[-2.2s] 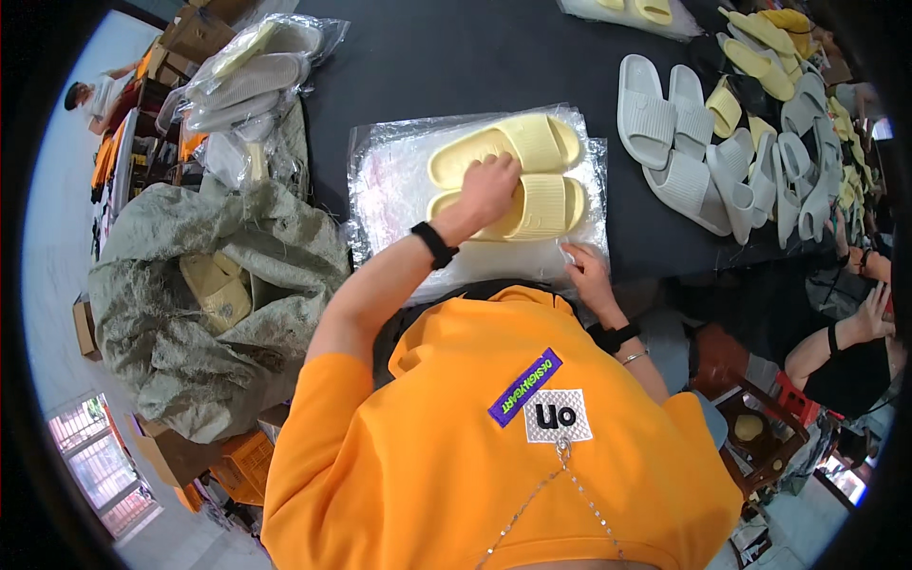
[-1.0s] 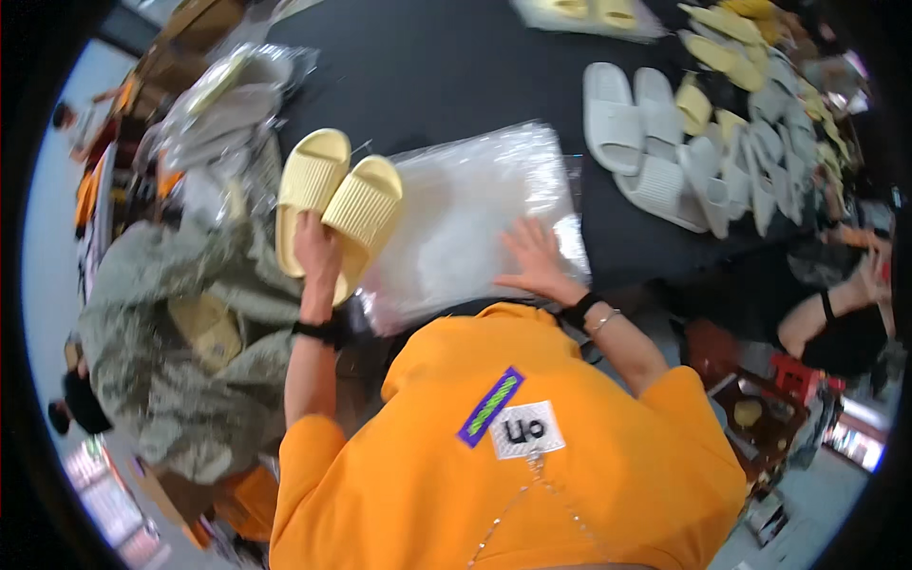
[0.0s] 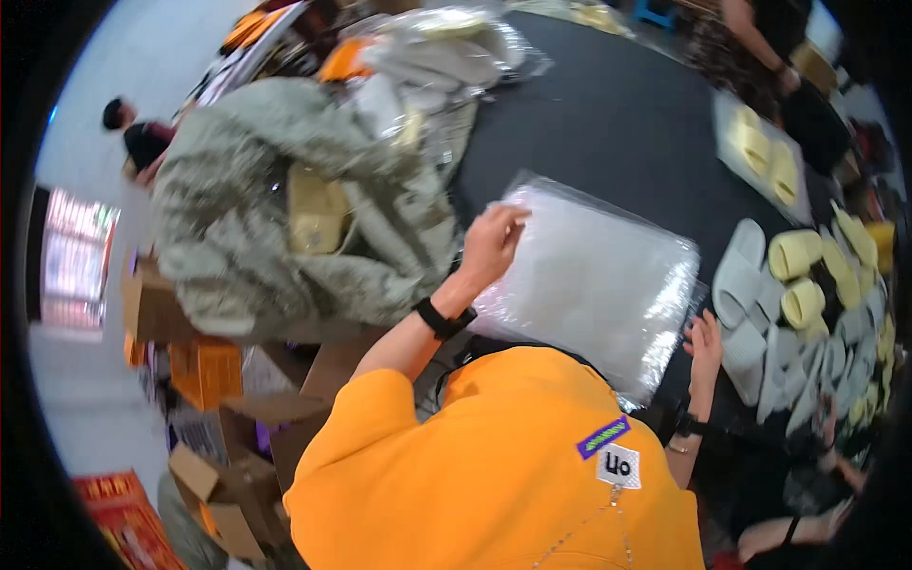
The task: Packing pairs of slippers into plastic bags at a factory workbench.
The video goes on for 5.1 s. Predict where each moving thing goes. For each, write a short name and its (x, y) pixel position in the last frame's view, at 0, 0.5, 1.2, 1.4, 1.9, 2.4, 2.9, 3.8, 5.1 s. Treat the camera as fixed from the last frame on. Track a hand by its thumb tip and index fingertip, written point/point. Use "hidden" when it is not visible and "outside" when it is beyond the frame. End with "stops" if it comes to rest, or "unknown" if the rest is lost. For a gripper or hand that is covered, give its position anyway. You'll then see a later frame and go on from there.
pair of yellow slippers: (316, 211) (316, 211) (317, 208) (305, 214) (396, 228) (532, 252) (565, 269) (546, 256) (553, 285)
clear plastic bag: (316, 211) (316, 211) (317, 208) (306, 215) (376, 226) (473, 243) (581, 267) (546, 253) (556, 277)
left hand: (517, 224)/(523, 214) (334, 218)/(326, 200) (315, 237)/(315, 204) (296, 231)/(295, 205) (409, 159)/(409, 130) (477, 218)/(475, 183) (463, 224)/(460, 200) (371, 217)/(386, 218) (375, 181)/(388, 189)
right hand: (698, 326)/(705, 311) (659, 334)/(664, 314) (643, 343)/(649, 325) (640, 344)/(644, 326) (579, 305)/(579, 278) (514, 260)/(508, 228) (580, 286)/(575, 256) (619, 260)/(615, 254) (641, 286)/(635, 279)

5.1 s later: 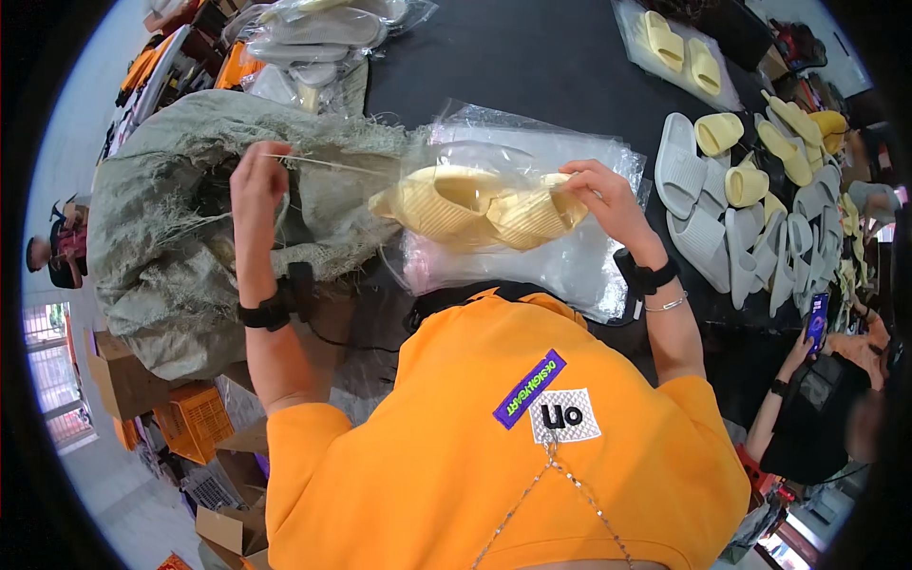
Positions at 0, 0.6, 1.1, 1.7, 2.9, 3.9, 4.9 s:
pair of yellow slippers: (482, 208) (472, 230) (535, 209) (521, 203) (536, 210) (499, 208) (517, 190)
clear plastic bag: (482, 197) (464, 223) (535, 193) (532, 193) (551, 208) (529, 196) (552, 202)
left hand: (274, 150)/(289, 155) (205, 103)/(205, 65) (209, 213)/(199, 188) (270, 188)/(246, 156) (532, 223)/(542, 208) (489, 217)/(495, 206) (511, 197)/(517, 188)
right hand: (576, 189)/(568, 183) (556, 202)/(548, 198) (624, 225)/(622, 212) (631, 211)/(644, 189) (604, 219)/(604, 209) (616, 237)/(614, 233) (627, 252)/(626, 236)

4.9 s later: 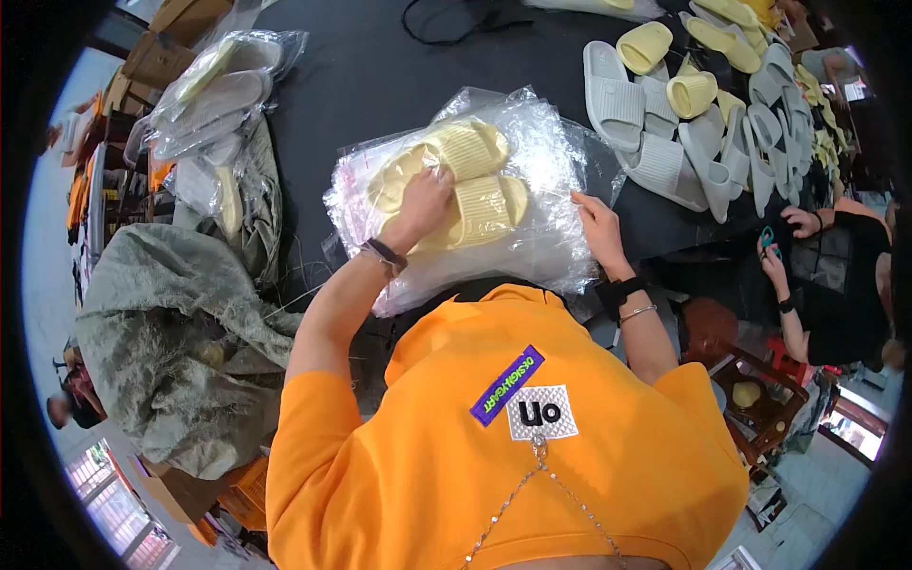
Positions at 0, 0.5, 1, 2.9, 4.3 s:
pair of yellow slippers: (450, 185) (269, 226) (493, 201) (406, 164) (655, 63)
clear plastic bag: (487, 185) (461, 197) (461, 203) (495, 198) (479, 265)
left hand: (445, 196)/(446, 185) (258, 235)/(255, 230) (484, 212)/(490, 198) (389, 179)/(392, 167) (261, 127)/(261, 112)
right hand: (582, 209)/(576, 193) (564, 229)/(567, 206) (547, 228)/(544, 209) (482, 261)/(482, 209) (368, 294)/(350, 287)

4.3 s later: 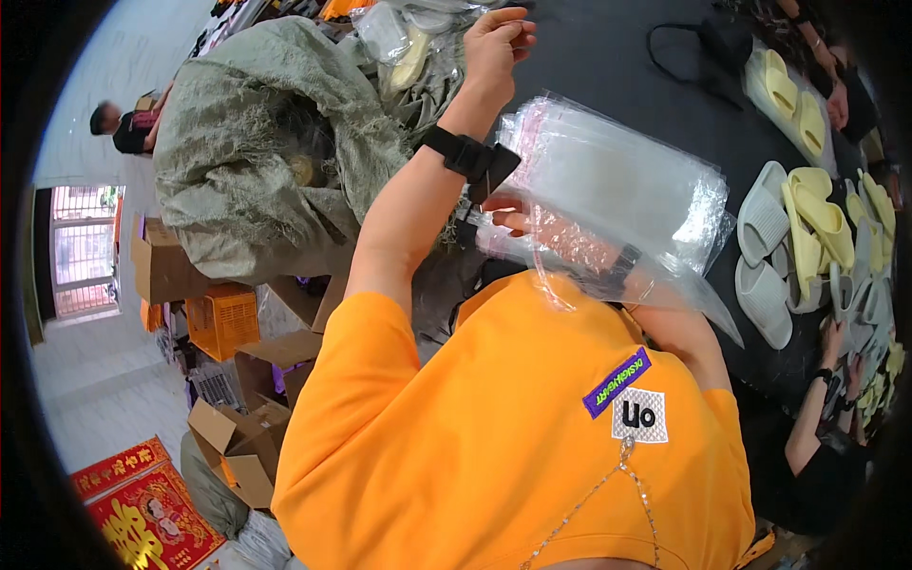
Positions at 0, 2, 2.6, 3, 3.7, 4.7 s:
clear plastic bag: (606, 264) (601, 200) (586, 208) (609, 213) (612, 205) (600, 206)
stack of clear plastic bags: (610, 192) (610, 192) (604, 213) stops
left hand: (515, 23)/(522, 13) (371, 161)/(377, 144) (573, 195)/(609, 168) (609, 160)/(624, 126) (604, 131)/(611, 95) (639, 167)/(658, 146)
right hand: (504, 218)/(486, 203) (646, 227)/(658, 203) (675, 263)/(694, 253) (701, 253)/(723, 246) (710, 232)/(718, 216) (668, 260)/(698, 252)

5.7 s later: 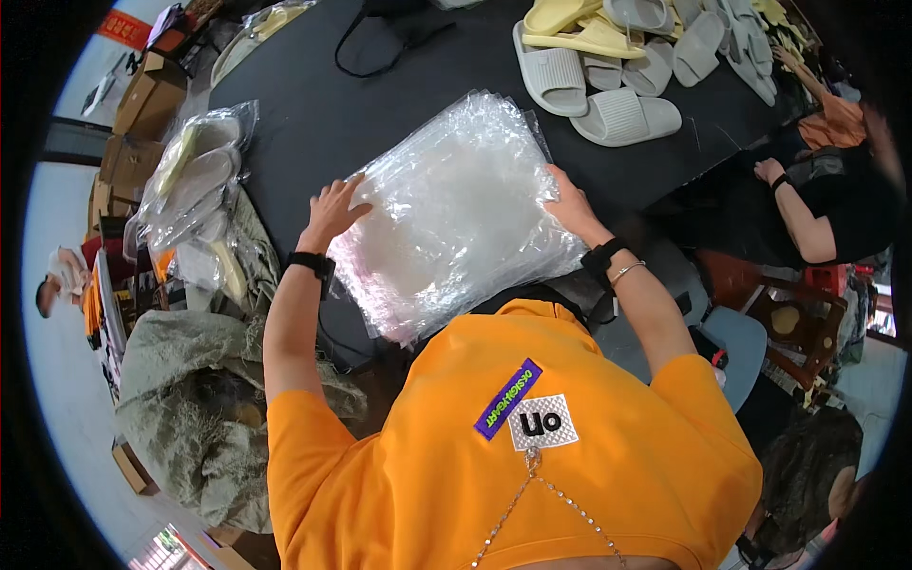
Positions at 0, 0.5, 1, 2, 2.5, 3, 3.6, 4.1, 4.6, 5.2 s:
pair of yellow slippers: (228, 268) (228, 268) (228, 268) (228, 268) (228, 268) (228, 268) (231, 260) (206, 269) (379, 149) (465, 183)
clear plastic bag: (222, 265) (222, 265) (222, 265) (222, 265) (222, 265) (222, 265) (227, 259) (205, 261) (391, 125) (456, 189)
left hand: (369, 208)/(363, 174) (370, 231)/(321, 222) (364, 240)/(326, 242) (450, 315)/(449, 265) (438, 292)/(448, 255) (408, 198)/(404, 174) (261, 268)/(237, 279) (232, 292)/(229, 292) (277, 213)/(301, 197) (361, 203)/(362, 193)
right hand: (548, 205)/(548, 166) (536, 204)/(540, 155) (518, 201)/(536, 156) (521, 280)/(489, 236) (528, 271)/(496, 239) (499, 168)/(488, 140) (507, 149)/(500, 139) (504, 151)/(498, 139) (540, 94)/(498, 97) (572, 153)/(579, 150)

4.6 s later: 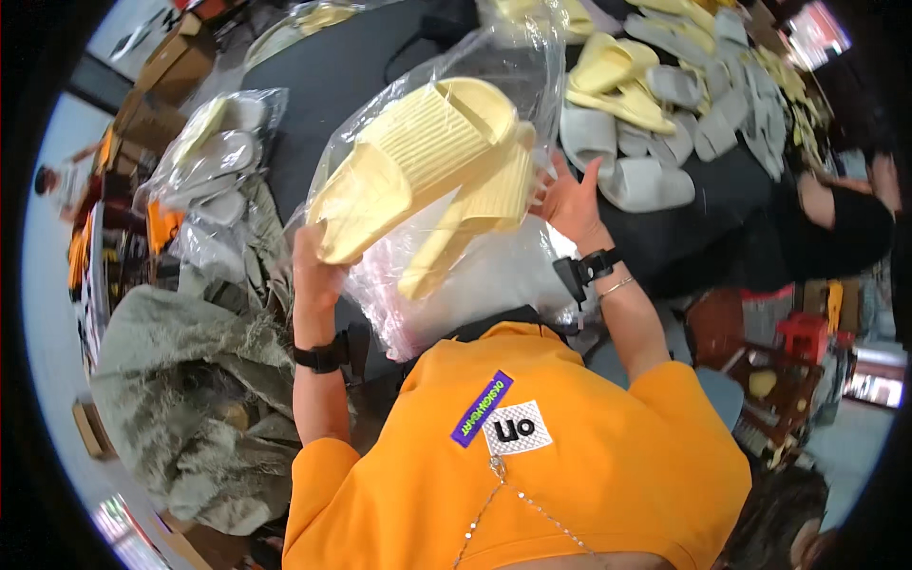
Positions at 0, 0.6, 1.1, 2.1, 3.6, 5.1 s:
pair of yellow slippers: (430, 182) (500, 230) (500, 230) (501, 241) (414, 255) (431, 144)
clear plastic bag: (442, 160) (487, 233) (494, 229) (503, 230) (495, 241) (495, 241)
left hand: (312, 221)/(336, 209) (395, 228)/(396, 218) (401, 205)/(404, 205) (478, 244)/(478, 224) (413, 261)/(404, 248) (437, 146)/(430, 134)
right hand: (585, 160)/(542, 152) (596, 215)/(601, 212) (605, 226)/(602, 226) (594, 235)/(593, 236) (605, 236)/(598, 221) (526, 291)/(519, 265)

